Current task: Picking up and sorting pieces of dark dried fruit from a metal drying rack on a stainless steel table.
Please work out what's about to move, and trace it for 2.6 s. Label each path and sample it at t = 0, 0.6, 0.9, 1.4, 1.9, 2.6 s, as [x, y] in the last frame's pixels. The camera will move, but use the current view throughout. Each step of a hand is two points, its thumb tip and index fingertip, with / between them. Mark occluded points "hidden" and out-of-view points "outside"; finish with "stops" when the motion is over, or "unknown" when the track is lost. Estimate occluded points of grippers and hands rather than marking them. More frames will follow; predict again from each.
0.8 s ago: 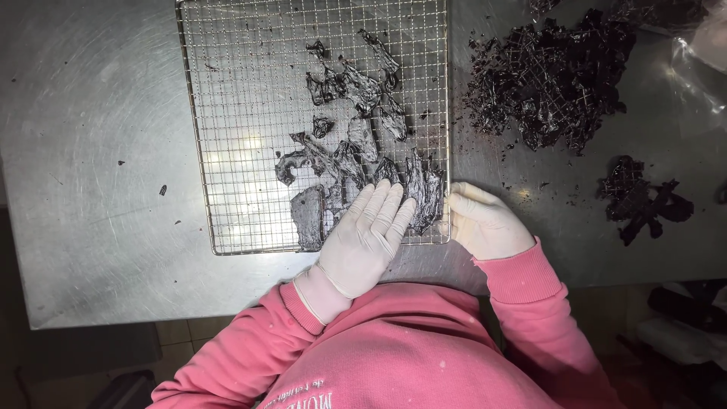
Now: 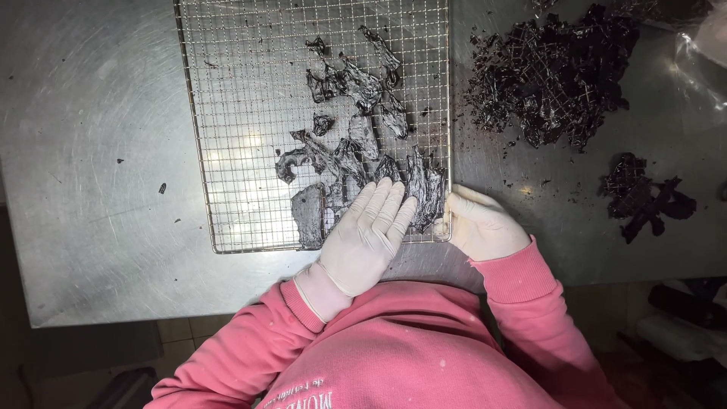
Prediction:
right hand: [450, 194]/[428, 184] [451, 205]/[435, 190] [448, 205]/[428, 187] [448, 205]/[440, 198] [446, 204]/[438, 196] [442, 197]/[432, 196]

